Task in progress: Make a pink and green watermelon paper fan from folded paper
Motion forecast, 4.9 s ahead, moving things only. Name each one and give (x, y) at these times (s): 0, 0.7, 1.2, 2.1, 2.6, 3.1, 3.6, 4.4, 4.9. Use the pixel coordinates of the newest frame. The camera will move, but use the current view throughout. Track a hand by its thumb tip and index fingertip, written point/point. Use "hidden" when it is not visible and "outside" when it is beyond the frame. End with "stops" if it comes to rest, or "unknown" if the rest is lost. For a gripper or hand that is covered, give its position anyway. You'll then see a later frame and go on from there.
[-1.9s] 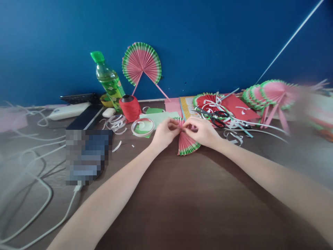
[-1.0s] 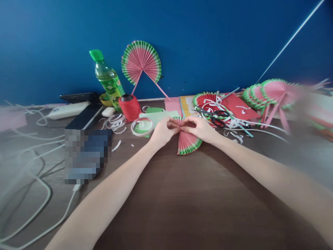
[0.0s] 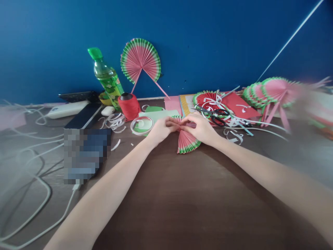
left hand: (179, 128)/(178, 124) (180, 131)/(178, 124) (179, 130)/(178, 124) (177, 131)/(176, 125) (178, 130)/(177, 125) (178, 130)/(178, 126) (179, 128)/(180, 128) (176, 131)/(179, 131) (177, 131)/(179, 131)

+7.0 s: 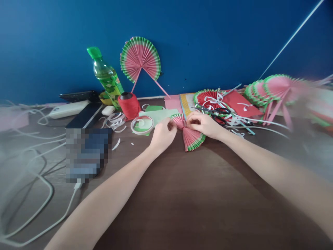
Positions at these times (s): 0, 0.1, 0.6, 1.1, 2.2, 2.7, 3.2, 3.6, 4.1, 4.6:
pink and green pleated paper fan: (186, 131) (186, 131) (187, 132) (187, 136) (184, 125) (182, 124) (183, 125) (184, 126) (184, 128) (181, 127)
left hand: (173, 127)/(175, 129) (174, 127)/(176, 128) (176, 130)/(182, 129) (177, 132)/(182, 131) (188, 128)/(181, 120) (186, 127)/(180, 119) (186, 127)/(181, 120) (185, 129)/(185, 123) (184, 126)/(184, 125) (182, 121)/(180, 123)
right hand: (188, 126)/(190, 128) (187, 126)/(189, 128) (186, 125)/(185, 128) (183, 128)/(187, 131) (188, 119)/(190, 124) (190, 119)/(191, 124) (187, 123)/(188, 127) (188, 122)/(188, 126) (185, 121)/(187, 125) (184, 121)/(187, 125)

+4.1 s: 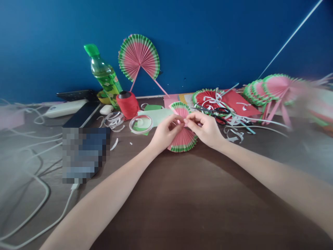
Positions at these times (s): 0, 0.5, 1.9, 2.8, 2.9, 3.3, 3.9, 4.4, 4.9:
pink and green pleated paper fan: (183, 128) (181, 126) (180, 127) (181, 133) stops
left hand: (183, 125)/(183, 125) (181, 121)/(179, 123) (180, 123)/(179, 125) (185, 128)/(181, 130) stops

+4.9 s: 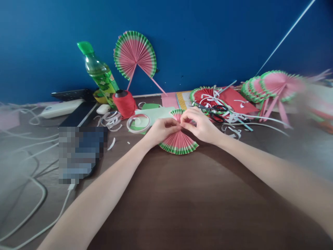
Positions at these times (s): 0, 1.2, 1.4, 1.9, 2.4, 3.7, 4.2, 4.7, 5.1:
right hand: (180, 124)/(184, 126) (182, 123)/(184, 126) (181, 124)/(185, 127) (183, 122)/(185, 123) (181, 122)/(185, 125) (180, 121)/(182, 120) stops

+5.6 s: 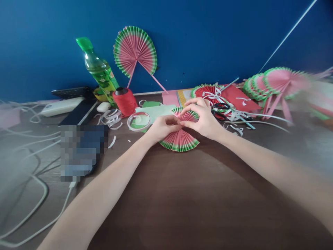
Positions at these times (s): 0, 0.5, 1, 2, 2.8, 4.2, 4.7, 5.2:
pink and green pleated paper fan: (180, 130) (180, 129) (180, 130) (179, 127) (176, 133) (187, 132) (187, 133) (188, 138)
left hand: (186, 127)/(181, 126) (186, 128)/(182, 125) (185, 128)/(181, 125) (182, 124)/(177, 123) (178, 126)/(178, 126) (186, 126)/(180, 128) (185, 126)/(181, 126) (182, 131)/(181, 131)
right hand: (180, 122)/(182, 118) (180, 122)/(181, 118) (180, 121)/(181, 118) (183, 122)/(183, 126) (185, 121)/(182, 125) (187, 127)/(186, 128) (187, 129)/(187, 128) (190, 132)/(189, 133)

